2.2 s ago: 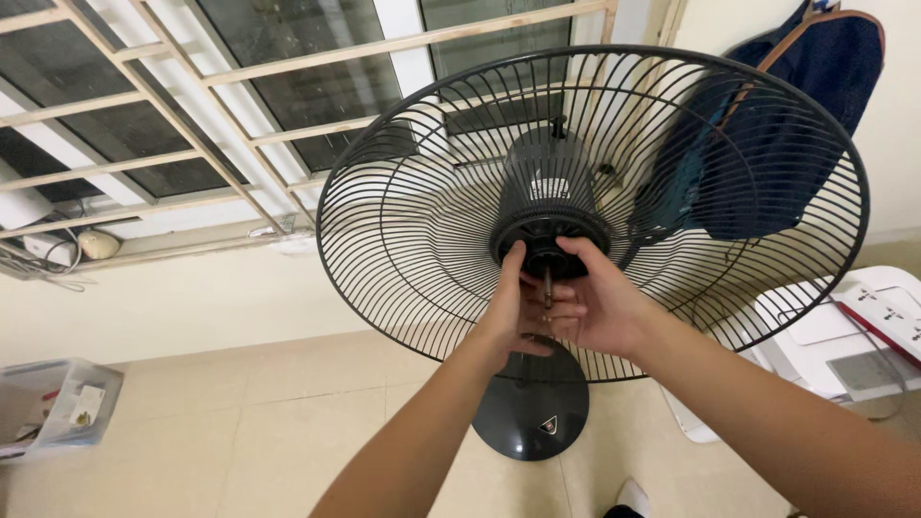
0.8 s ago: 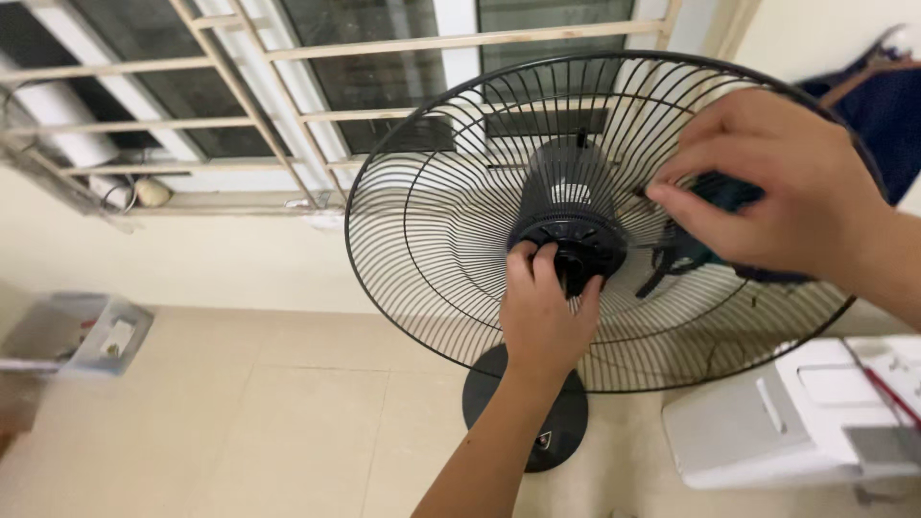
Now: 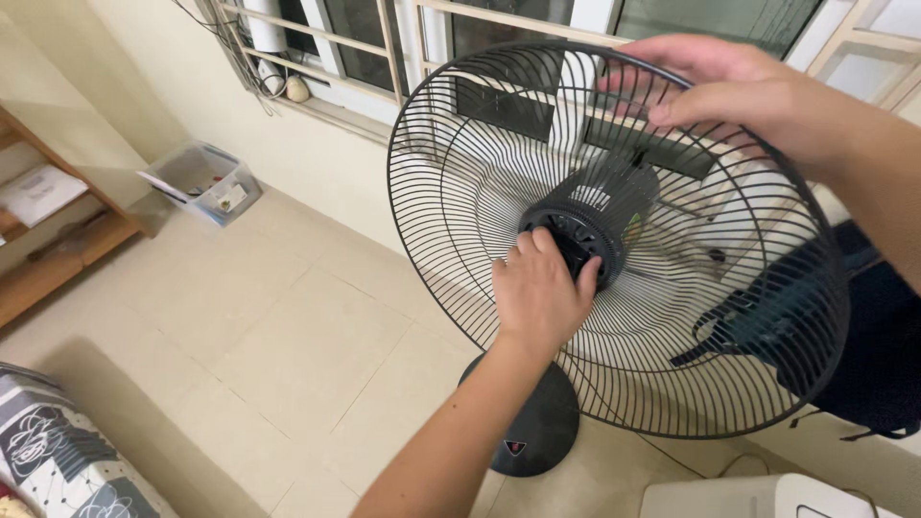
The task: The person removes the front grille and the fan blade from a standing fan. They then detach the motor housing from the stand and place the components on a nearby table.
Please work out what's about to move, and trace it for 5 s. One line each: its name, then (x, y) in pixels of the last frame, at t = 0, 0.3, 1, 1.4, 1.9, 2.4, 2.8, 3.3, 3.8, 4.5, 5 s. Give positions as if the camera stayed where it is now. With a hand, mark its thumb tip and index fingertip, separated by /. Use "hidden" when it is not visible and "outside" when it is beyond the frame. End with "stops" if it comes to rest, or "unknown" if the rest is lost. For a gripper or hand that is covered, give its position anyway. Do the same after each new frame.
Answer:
left hand: (597, 262)/(541, 247) (590, 268)/(530, 264) (585, 283)/(524, 286) (578, 279)/(520, 284) (583, 277)/(525, 279) (580, 279)/(520, 284) (583, 275)/(529, 283) (586, 277)/(543, 283) (579, 267)/(524, 286) (574, 253)/(521, 282) (576, 247)/(525, 270)
right hand: (658, 113)/(615, 56) (658, 120)/(608, 63) (668, 327)/(641, 336) (580, 247)/(517, 250) (601, 274)/(543, 256) (588, 261)/(525, 243) (587, 257)/(528, 253) (586, 254)/(525, 257) (573, 253)/(524, 269) (585, 258)/(527, 270) (580, 253)/(527, 259)

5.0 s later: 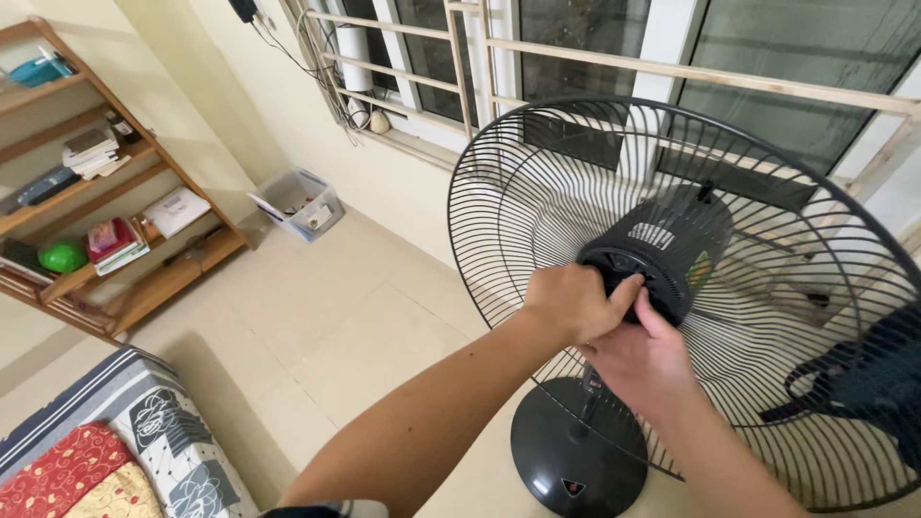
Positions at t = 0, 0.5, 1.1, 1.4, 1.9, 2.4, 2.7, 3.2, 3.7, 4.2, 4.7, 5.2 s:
black plastic grille locking nut: (613, 288) (619, 297) (625, 298) (626, 302) (626, 299) (621, 304) (622, 303) (618, 300) (619, 304) (622, 304) (621, 289) (613, 291)
left hand: (638, 283)/(584, 302) (633, 284)/(590, 316) (617, 272)/(604, 316) (616, 274)/(602, 324) (653, 307)/(591, 296) (611, 274)/(587, 308) (607, 274)/(597, 301) (601, 267)/(596, 300) (591, 279)/(605, 319) (661, 306)/(583, 292) (651, 288)/(588, 293) (641, 294)/(587, 307)
right hand: (643, 288)/(587, 291) (642, 291)/(592, 313) (630, 283)/(603, 309) (637, 283)/(610, 317) (656, 310)/(593, 304) (658, 310)/(587, 311) (658, 308)/(585, 312) (657, 304)/(590, 315) (655, 298)/(621, 331) (653, 365)/(665, 302) (732, 225)/(717, 119) (735, 224)/(698, 132)

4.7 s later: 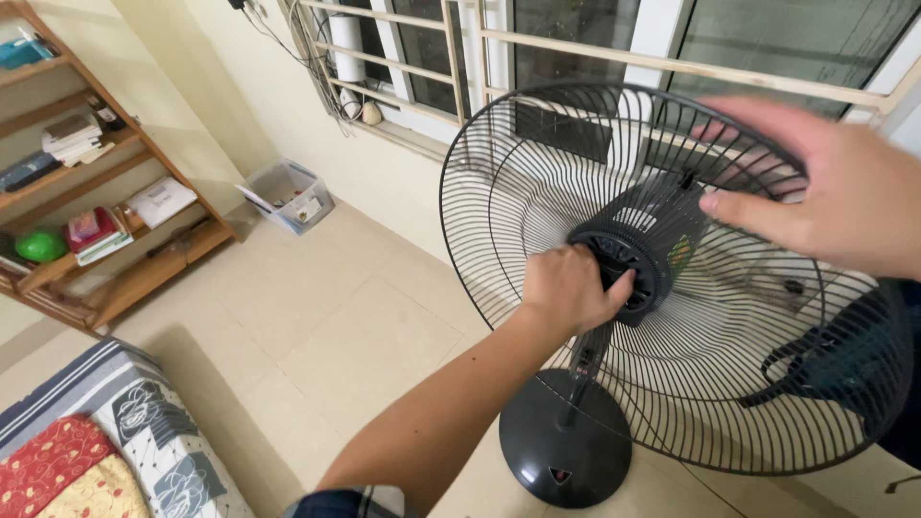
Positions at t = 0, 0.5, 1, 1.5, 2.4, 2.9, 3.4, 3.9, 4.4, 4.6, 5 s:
left hand: (632, 273)/(573, 280) (623, 279)/(572, 294) (620, 270)/(569, 289) (616, 276)/(568, 277) (625, 281)/(571, 278) (627, 276)/(566, 286) (614, 269)/(571, 301) (597, 258)/(576, 299) (633, 278)/(583, 287) (615, 253)/(578, 278) (578, 247)/(573, 279)
right hand: (705, 206)/(692, 106) (708, 206)/(674, 120) (733, 174)/(697, 119) (726, 196)/(706, 145) (626, 288)/(562, 286) (623, 281)/(564, 279) (621, 278)/(580, 283) (616, 265)/(584, 295) (632, 290)/(576, 277) (638, 288)/(577, 279) (637, 279)/(573, 298)

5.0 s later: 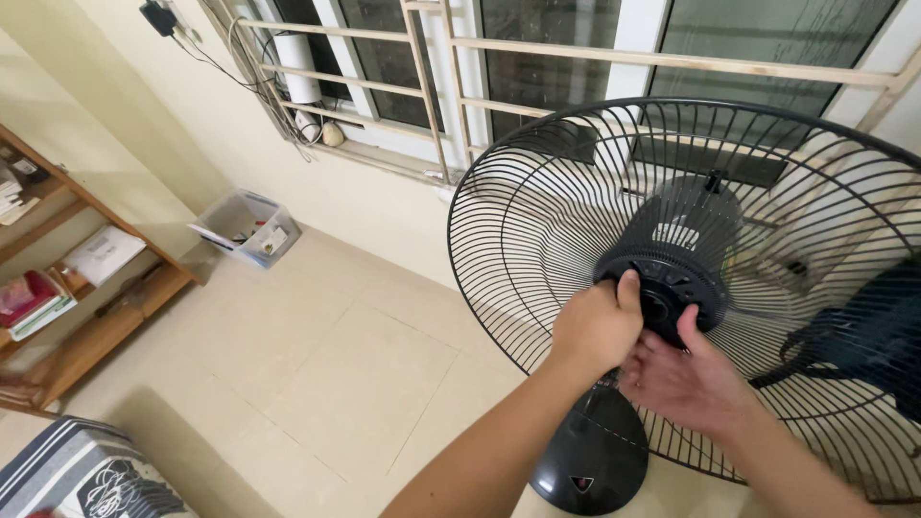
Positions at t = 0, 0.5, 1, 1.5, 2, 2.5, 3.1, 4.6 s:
left hand: (628, 276)/(619, 307) (631, 285)/(653, 328) (692, 295)/(631, 322) (669, 287)/(631, 329) (629, 302)/(694, 354) (705, 311)/(634, 327) (686, 290)/(636, 321) (676, 277)/(641, 281)
right hand: (694, 303)/(624, 330) (691, 291)/(680, 329) (693, 310)/(646, 306) (685, 302)/(651, 334) (729, 320)/(709, 347) (706, 323)/(670, 331) (692, 315)/(660, 329) (699, 335)/(664, 328)

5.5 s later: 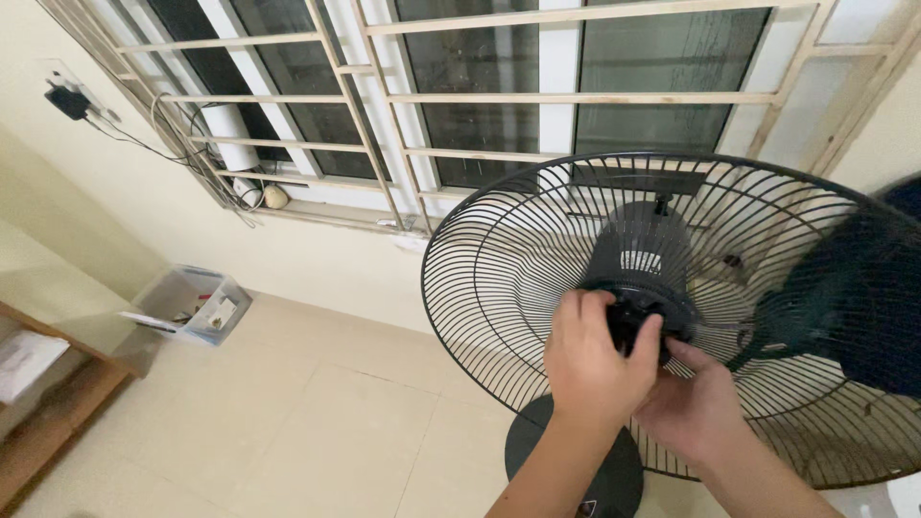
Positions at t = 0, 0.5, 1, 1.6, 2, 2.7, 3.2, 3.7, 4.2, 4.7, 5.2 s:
left hand: (654, 320)/(609, 302) (638, 312)/(613, 315) (596, 320)/(586, 325) (634, 314)/(608, 314) (607, 317)/(593, 319) (616, 314)/(593, 317) (612, 314)/(604, 319) (617, 314)/(608, 333) (613, 306)/(610, 333) (621, 311)/(599, 327) (620, 307)/(607, 339)
right hand: (669, 334)/(639, 340) (664, 344)/(625, 346) (664, 330)/(625, 346) (672, 351)/(654, 356) (667, 336)/(653, 351) (671, 342)/(665, 353) (670, 331)/(644, 350) (694, 329)/(659, 350) (691, 328)/(672, 347) (681, 331)/(665, 344) (680, 323)/(670, 337)

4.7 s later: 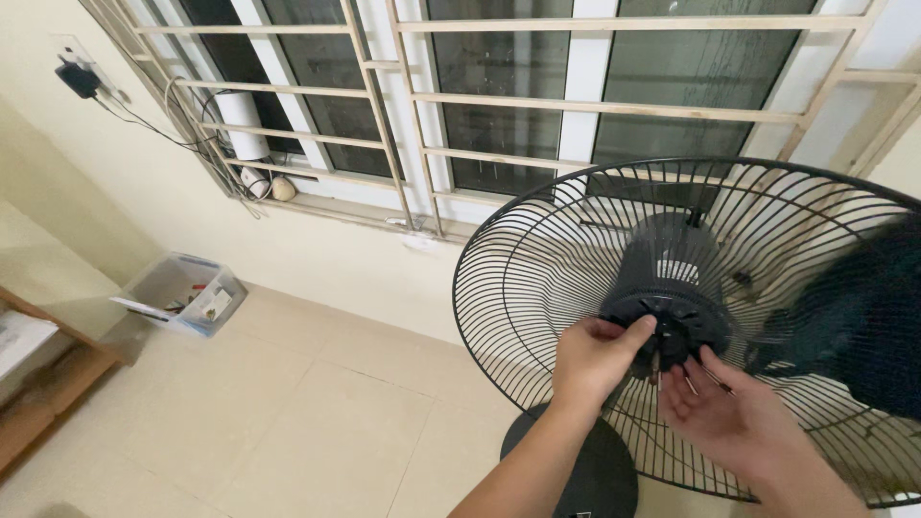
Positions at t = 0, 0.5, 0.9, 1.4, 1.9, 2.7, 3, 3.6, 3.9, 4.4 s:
left hand: (646, 326)/(620, 340) (645, 322)/(627, 352) (626, 329)/(622, 326) (629, 311)/(626, 335) (632, 322)/(640, 348) (646, 319)/(639, 349) (631, 324)/(638, 349) (632, 326)/(622, 353) (656, 327)/(633, 365) (637, 328)/(638, 365)

